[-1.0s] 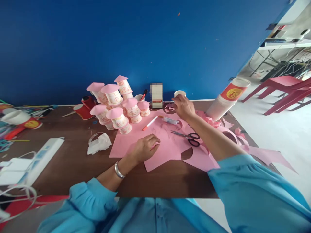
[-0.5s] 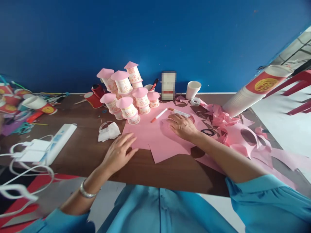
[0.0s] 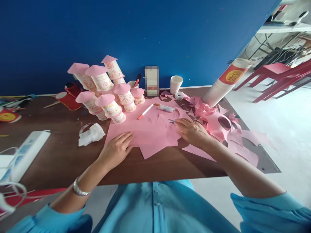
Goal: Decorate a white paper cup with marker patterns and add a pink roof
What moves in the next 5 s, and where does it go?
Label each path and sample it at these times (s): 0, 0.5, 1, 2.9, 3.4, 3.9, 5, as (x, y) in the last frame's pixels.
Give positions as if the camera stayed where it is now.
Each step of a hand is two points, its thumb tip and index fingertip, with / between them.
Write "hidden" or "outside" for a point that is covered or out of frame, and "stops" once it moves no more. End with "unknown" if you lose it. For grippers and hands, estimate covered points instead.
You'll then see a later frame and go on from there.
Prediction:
black-handled scissors: (177, 123) (179, 123) (192, 121) (196, 125) stops
pink paper sheet with round cutouts: (157, 138) (157, 138) (157, 138) (163, 135) (164, 152) (179, 166) (179, 166)
curved pink paper offcut: (199, 151) (199, 151) (203, 147) (242, 154) (242, 154) (242, 154) hidden
left hand: (132, 143)/(134, 135) (129, 143)/(135, 138) (127, 141)/(133, 141) (149, 138)/(152, 132) (141, 130)/(137, 121) (138, 140)/(140, 134) (156, 150)/(154, 125)
right hand: (176, 129)/(173, 126) (186, 125)/(182, 127) (197, 124)/(194, 122) (150, 156)/(143, 151) (178, 127)/(171, 122) (151, 144)/(145, 134) unknown

